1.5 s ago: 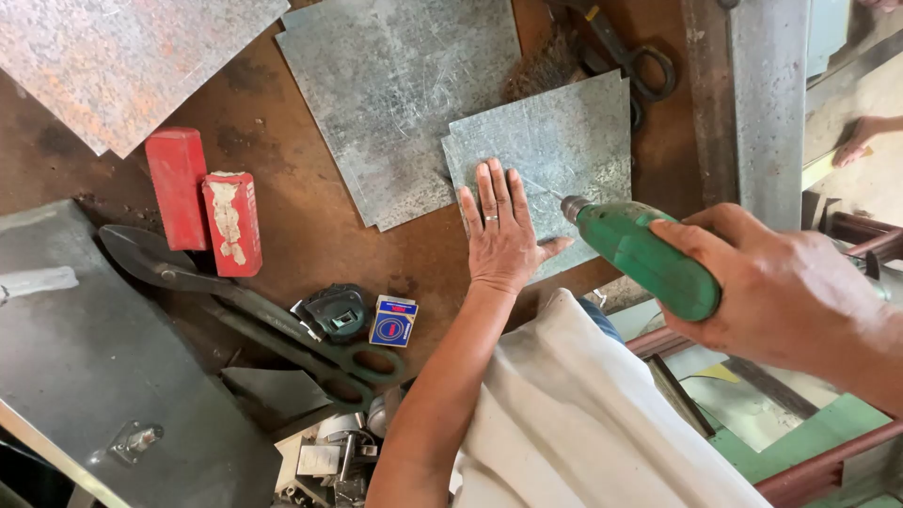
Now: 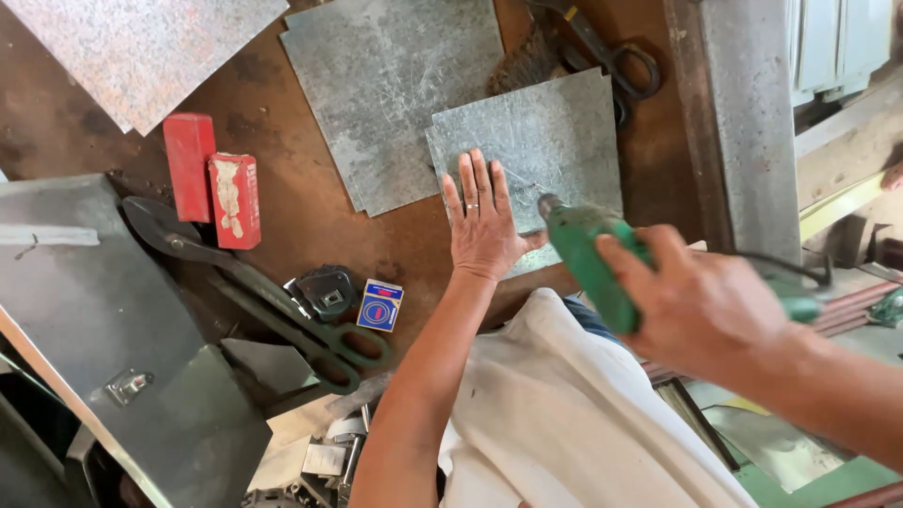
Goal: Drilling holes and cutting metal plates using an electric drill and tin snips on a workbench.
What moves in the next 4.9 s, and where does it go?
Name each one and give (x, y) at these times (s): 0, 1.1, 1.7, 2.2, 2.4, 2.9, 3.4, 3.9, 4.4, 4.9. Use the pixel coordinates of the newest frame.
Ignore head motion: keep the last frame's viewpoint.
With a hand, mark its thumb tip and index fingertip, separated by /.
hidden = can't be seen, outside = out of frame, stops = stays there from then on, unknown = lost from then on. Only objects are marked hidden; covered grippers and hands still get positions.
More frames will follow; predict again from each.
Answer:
green electric drill: (607, 261) (653, 273) (624, 264) (636, 274) (631, 274) (632, 276) (638, 289) (683, 290) (672, 247) (636, 194)
square metal plate with notched corners: (529, 176) (535, 165) (540, 164) (539, 161) (538, 161) (542, 156) (542, 156) (532, 167) (538, 161) (262, 184)
left hand: (548, 239)/(487, 162) (553, 227)/(487, 148) (546, 229)/(496, 144) (557, 222)/(491, 141) (557, 220)/(490, 140) (561, 219)/(488, 136) (561, 219)/(489, 134) (463, 195)/(415, 191) (477, 179)/(462, 187) (162, 275)/(197, 257)
right hand: (623, 319)/(606, 232) (641, 309)/(667, 257) (609, 300)/(641, 253) (627, 307)/(652, 269) (630, 298)/(642, 271) (651, 285)/(626, 267) (662, 304)/(634, 277) (714, 314)/(681, 273) (700, 260)/(662, 224) (671, 179)/(633, 169)

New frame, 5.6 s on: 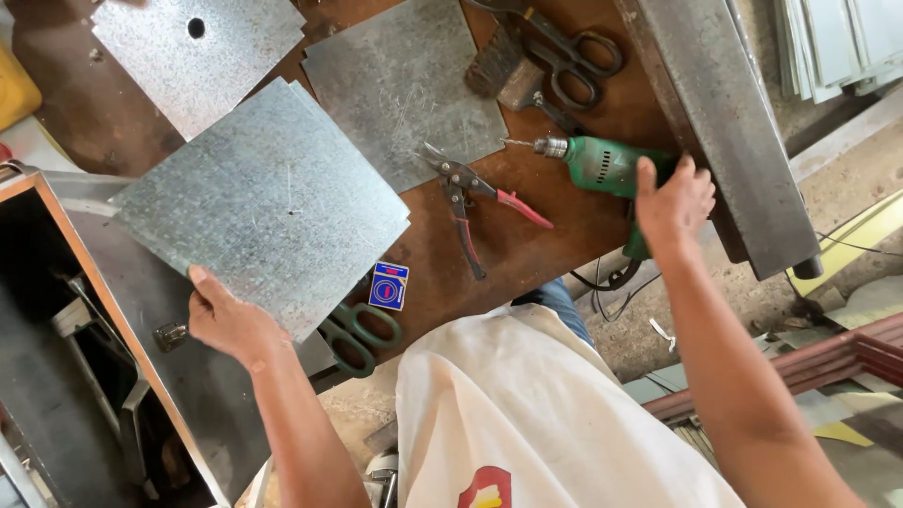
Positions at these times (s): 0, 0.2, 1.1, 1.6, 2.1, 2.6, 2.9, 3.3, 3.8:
green electric drill: (617, 169) (630, 189) stops
square metal plate with notched corners: (264, 209) (261, 207) (518, 213) (524, 205) (524, 202) (524, 202) (505, 199) (526, 210) (548, 214)
red-handled tin snips: (470, 193) (470, 193) (559, 294) (548, 285) (573, 250) (586, 256) (551, 274) (545, 293) (539, 309)
left hand: (193, 271)/(231, 285) (185, 273)/(224, 275) (442, 189)/(444, 206) (478, 195)/(433, 171) (465, 193)/(434, 181) (464, 192)/(436, 181) (438, 169)/(422, 166) (500, 162)/(480, 151) (510, 136)/(482, 157)
right hand: (644, 163)/(690, 157) (504, 231)/(560, 170) (584, 356)/(566, 346) (569, 313)/(547, 321) (560, 288)/(625, 305) (616, 290)/(625, 279) (571, 325)/(585, 333) (548, 328)/(547, 333) (528, 346)/(522, 343)

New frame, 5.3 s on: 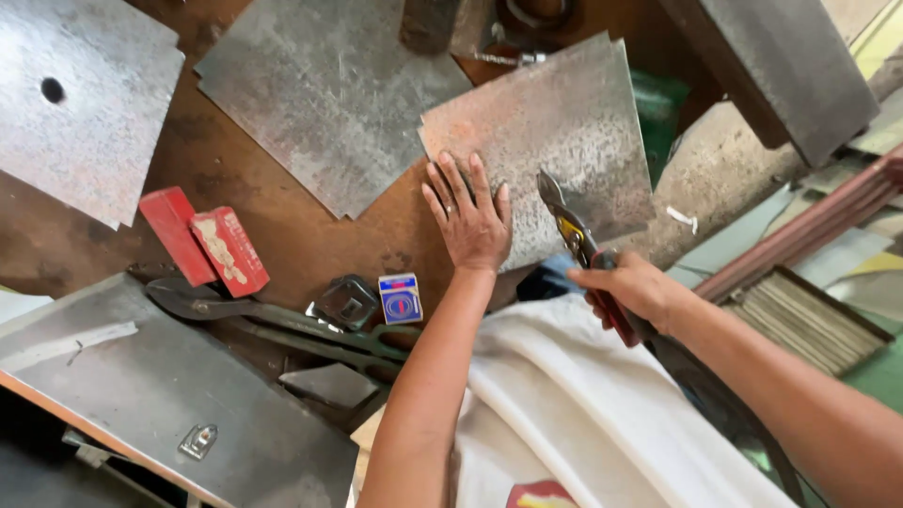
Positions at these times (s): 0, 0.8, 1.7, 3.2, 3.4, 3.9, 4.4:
square metal plate with notched corners: (543, 155) (536, 157) (528, 158) (528, 150) (525, 154) (523, 157) (522, 160)
red-handled tin snips: (581, 247) (580, 239) (598, 225) (610, 196) (612, 194) (604, 195) (546, 251)
left hand: (502, 192)/(469, 159) (503, 189)/(469, 158) (505, 194)/(467, 162) (504, 189)/(470, 156) (504, 190)/(469, 156) (501, 189)/(467, 156) (482, 174)/(428, 150)
right hand: (571, 273)/(595, 297) (569, 274)/(602, 298) (588, 255)/(643, 279) (623, 229)/(649, 228) (618, 229)/(648, 234) (621, 230)/(637, 228) (534, 284)/(544, 301)

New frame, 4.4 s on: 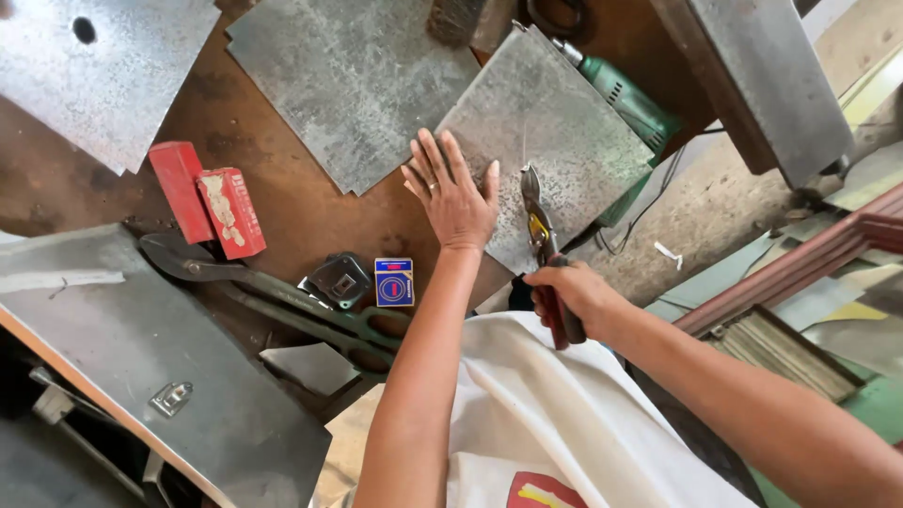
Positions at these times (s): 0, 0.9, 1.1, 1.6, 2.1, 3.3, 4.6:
red-handled tin snips: (546, 247) (558, 243) (571, 239) (560, 238) (559, 229) (585, 228) (619, 178)
left hand: (493, 164)/(444, 134) (491, 167)/(447, 134) (493, 169)/(446, 136) (526, 197)/(477, 167) (576, 218)/(538, 250) (479, 155)/(430, 127) (479, 150)/(429, 121)
right hand: (531, 278)/(539, 295) (546, 272)/(567, 290) (559, 265)/(576, 288) (560, 273)/(558, 285) (583, 280)/(569, 280) (599, 271)/(615, 285) (656, 215)/(699, 215)

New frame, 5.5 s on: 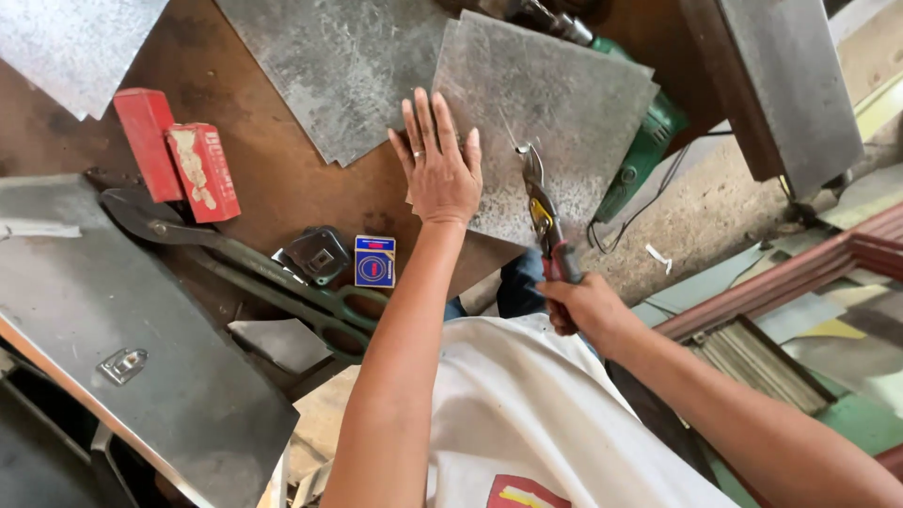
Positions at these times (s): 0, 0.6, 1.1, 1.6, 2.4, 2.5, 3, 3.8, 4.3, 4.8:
square metal plate with notched corners: (535, 134) (537, 135) (533, 141) (534, 137) (531, 134) (532, 133) (529, 145) (519, 146) (518, 140) (517, 139)
red-handled tin snips: (549, 233) (571, 225) (587, 216) (597, 205) (609, 178) (609, 175) (595, 214) (541, 236) (572, 224) (587, 206)
right hand: (542, 285)/(553, 302) (568, 271)/(581, 284) (600, 257)/(609, 271) (623, 258)/(650, 273) (640, 219)/(662, 230) (639, 218)/(665, 225) (616, 268)/(643, 278) (530, 279)/(545, 300) (582, 280)/(584, 278) (611, 264)/(638, 275)

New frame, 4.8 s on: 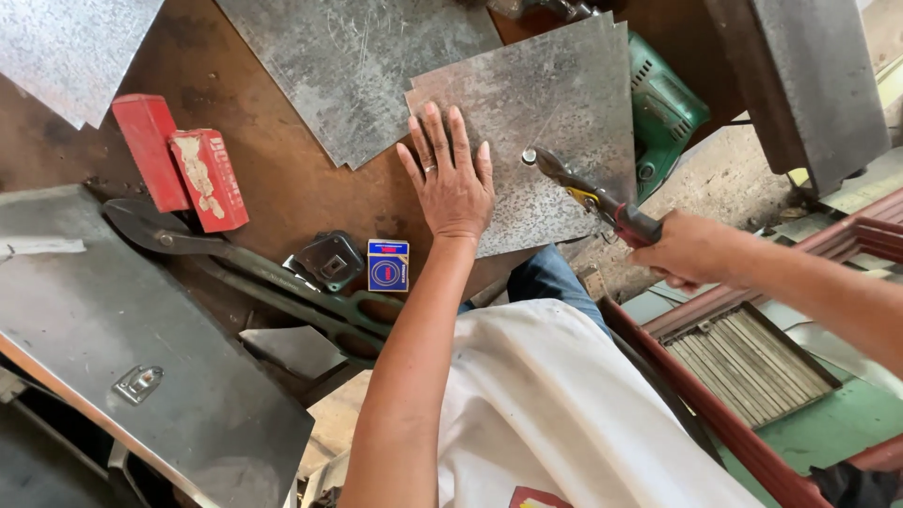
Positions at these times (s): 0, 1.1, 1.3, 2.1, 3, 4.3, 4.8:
square metal plate with notched corners: (531, 138) (551, 137) (554, 133) (556, 129) (535, 135) (528, 141) (526, 136)
red-handled tin snips: (602, 205) (553, 240) (568, 232) (588, 223) (554, 235) (569, 231) (588, 211)
left hand: (483, 149)/(450, 109) (490, 143)/(456, 102) (491, 144)/(456, 102) (490, 145)/(454, 104) (484, 133)/(454, 90) (482, 138)/(449, 99) (482, 137)/(449, 98)
right hand: (628, 263)/(655, 274) (542, 296)/(547, 306) (565, 283)/(564, 298) (598, 284)/(618, 300) (548, 295)/(556, 312) (569, 281)/(572, 281) (605, 272)/(640, 286)

